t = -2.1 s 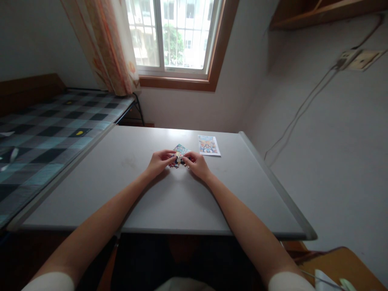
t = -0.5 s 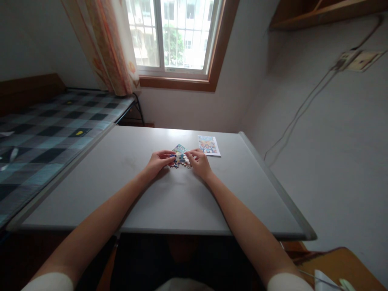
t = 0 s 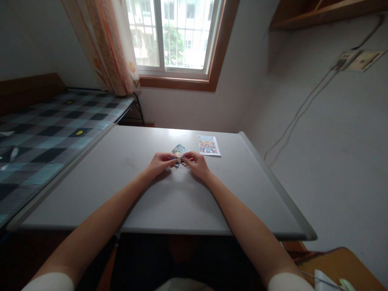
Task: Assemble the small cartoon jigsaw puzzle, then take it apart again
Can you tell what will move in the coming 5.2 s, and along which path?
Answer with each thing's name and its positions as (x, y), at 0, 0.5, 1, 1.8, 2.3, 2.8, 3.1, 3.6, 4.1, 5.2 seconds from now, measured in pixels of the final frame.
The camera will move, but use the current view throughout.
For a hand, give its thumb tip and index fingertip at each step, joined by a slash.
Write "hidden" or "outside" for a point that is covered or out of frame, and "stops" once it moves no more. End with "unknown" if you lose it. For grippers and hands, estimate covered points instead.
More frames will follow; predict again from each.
left hand: (180, 161)/(178, 160) (180, 161)/(178, 159) (180, 160)/(177, 163) (178, 157)/(175, 160) (178, 156)/(175, 158) (177, 156)/(174, 158) (180, 160)/(177, 159) (181, 162)/(180, 162) (174, 155)/(174, 155) (176, 155)/(176, 152)

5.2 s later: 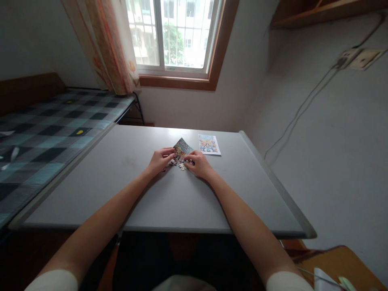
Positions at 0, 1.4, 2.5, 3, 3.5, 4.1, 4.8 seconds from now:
small cartoon jigsaw puzzle: (182, 151) (179, 154) (178, 152) (180, 156) (181, 156) (181, 161) (180, 161)
left hand: (177, 154)/(176, 151) (174, 152)/(174, 151) (173, 152)/(172, 150) (176, 156)/(175, 151) (178, 156)/(177, 152) (180, 159)/(179, 159) (181, 158)/(180, 160)
right hand: (185, 163)/(183, 161) (187, 152)/(187, 155) (189, 150)/(187, 151) (190, 151)/(190, 150) (191, 150)/(191, 151) (186, 153)/(185, 157) (186, 155)/(187, 160)

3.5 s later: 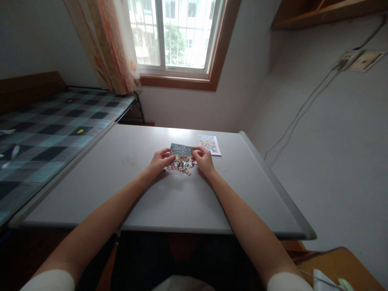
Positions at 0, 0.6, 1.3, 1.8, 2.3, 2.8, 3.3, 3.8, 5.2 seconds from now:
small cartoon jigsaw puzzle: (181, 156) (181, 161) (180, 161) (180, 160) (180, 160) (179, 159) (178, 160) (178, 161) (177, 164)
left hand: (178, 157)/(177, 152) (180, 159)/(179, 159) (181, 158)/(180, 161) (180, 157)/(179, 159) (180, 157)/(179, 155) (180, 158)/(179, 151) (182, 164)/(183, 153) (181, 159)/(181, 152) (179, 157)/(179, 153)
right hand: (191, 150)/(191, 151) (186, 153)/(185, 157) (186, 155)/(187, 160) (189, 153)/(193, 161) (187, 153)/(187, 156) (190, 149)/(189, 155) (188, 152)/(189, 155) (187, 153)/(189, 158) (187, 152)/(187, 158)

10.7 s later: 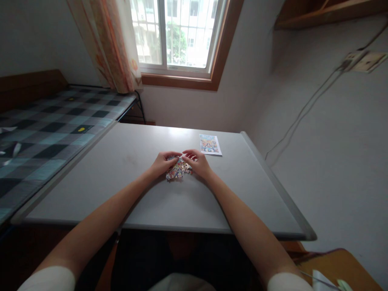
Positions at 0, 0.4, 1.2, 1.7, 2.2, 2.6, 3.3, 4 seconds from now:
left hand: (180, 159)/(182, 156) (182, 161)/(184, 158) (181, 157)/(179, 146) (181, 157)/(180, 149) (181, 157)/(180, 150) stops

